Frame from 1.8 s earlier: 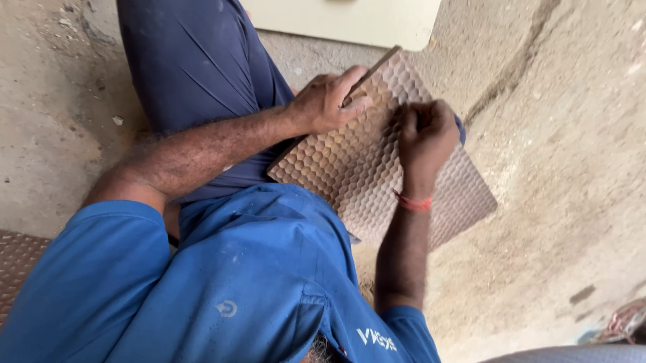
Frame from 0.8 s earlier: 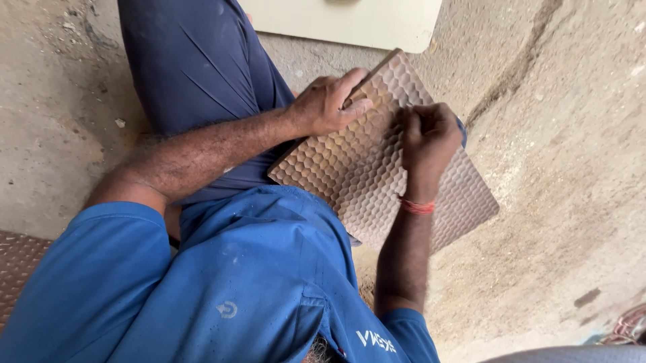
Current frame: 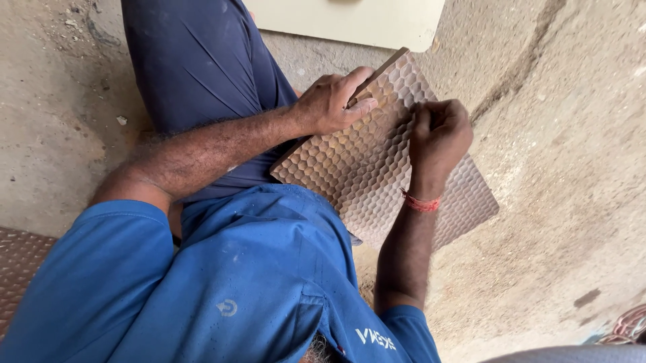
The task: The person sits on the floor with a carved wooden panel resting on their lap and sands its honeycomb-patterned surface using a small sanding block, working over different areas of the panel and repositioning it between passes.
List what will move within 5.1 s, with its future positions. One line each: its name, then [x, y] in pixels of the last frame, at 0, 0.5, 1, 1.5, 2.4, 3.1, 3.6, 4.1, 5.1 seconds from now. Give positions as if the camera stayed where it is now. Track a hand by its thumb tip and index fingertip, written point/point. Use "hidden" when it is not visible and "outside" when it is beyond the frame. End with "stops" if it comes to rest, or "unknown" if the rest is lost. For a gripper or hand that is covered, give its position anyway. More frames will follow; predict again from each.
small sanding block: [419, 106] [420, 105] [417, 104] [414, 108] [416, 111] [422, 106] [422, 110] [434, 111] [423, 121]
right hand: [421, 106]/[420, 112] [424, 103]/[426, 111] [420, 104]/[423, 113] [420, 104]/[419, 110] [427, 110]/[426, 119] [426, 110]/[428, 118] [423, 111]/[426, 119] [438, 113]/[439, 119] [422, 116]/[424, 122]

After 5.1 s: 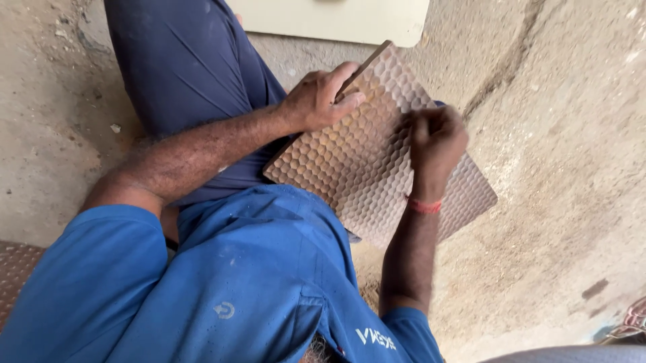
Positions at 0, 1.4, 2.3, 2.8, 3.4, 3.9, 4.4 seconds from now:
right hand: [416, 110]/[418, 116] [423, 116]/[422, 119] [429, 111]/[427, 120] [431, 109]/[426, 120] [431, 115]/[432, 125] [431, 118]/[431, 124] [427, 120]/[429, 128]

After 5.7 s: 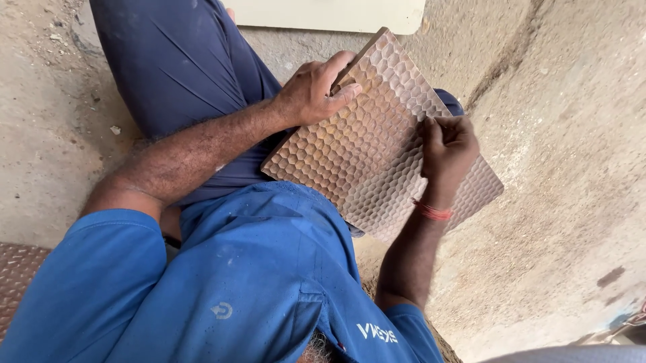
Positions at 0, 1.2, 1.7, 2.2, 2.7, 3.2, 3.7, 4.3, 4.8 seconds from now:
small sanding block: [429, 120] [429, 122] [455, 128] [438, 119] [437, 120] [432, 132] [424, 118] stops
right hand: [432, 119]/[435, 126] [428, 118]/[433, 125] [458, 126]/[459, 135] [441, 118]/[442, 124] [437, 122]/[435, 125] [435, 132]/[437, 138] [425, 122]/[428, 130] [429, 119]/[430, 126] [424, 117]/[427, 124]

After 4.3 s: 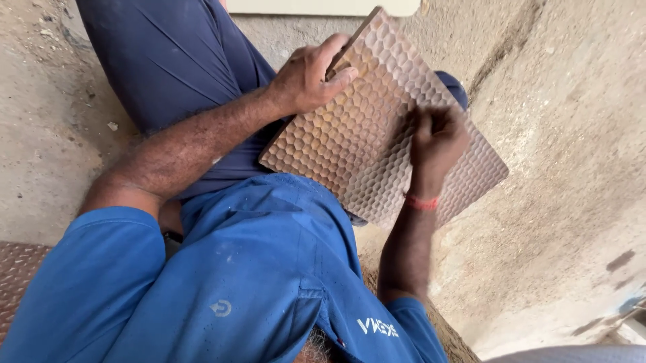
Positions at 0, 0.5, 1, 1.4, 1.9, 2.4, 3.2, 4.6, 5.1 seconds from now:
small sanding block: [421, 111] [421, 106] [416, 107] [420, 102] [420, 99] [417, 105] [418, 100] [414, 97] [412, 97]
right hand: [430, 108]/[430, 115] [424, 107]/[427, 113] [422, 105]/[426, 110] [422, 104]/[425, 110] [421, 101]/[425, 109] [418, 102]/[427, 111] [416, 97]/[419, 105] [416, 95]/[417, 102] [418, 98]/[422, 107]

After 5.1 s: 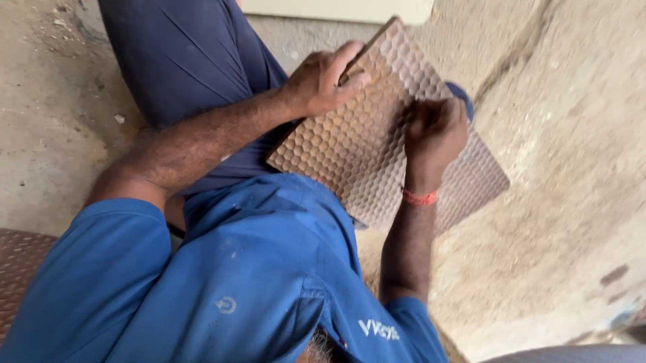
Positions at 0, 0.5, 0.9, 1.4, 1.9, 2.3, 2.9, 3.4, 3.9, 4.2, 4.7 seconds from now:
right hand: [423, 106]/[427, 115] [422, 101]/[426, 113] [418, 102]/[423, 111] [420, 100]/[426, 109] [422, 100]/[426, 109] [416, 97]/[420, 107] [415, 99]/[422, 108] [417, 96]/[420, 105] [412, 100]/[417, 108] stops

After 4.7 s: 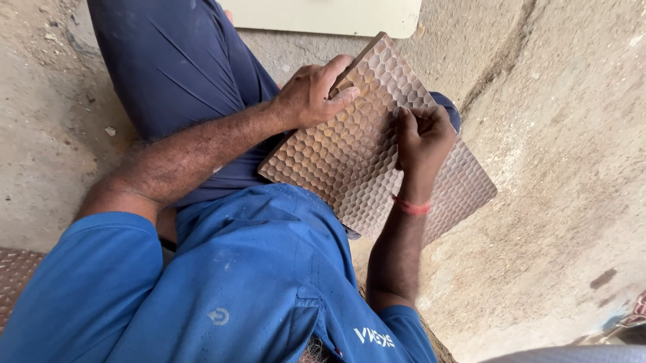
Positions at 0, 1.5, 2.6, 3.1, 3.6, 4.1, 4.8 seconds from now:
small sanding block: [404, 111] [401, 101] [401, 96] [400, 102] [398, 97] stops
right hand: [407, 108]/[411, 116] [403, 99]/[409, 108] [403, 96]/[410, 108] [400, 99]/[402, 104] [399, 96]/[404, 106] [400, 92]/[402, 99] [390, 95]/[395, 100]

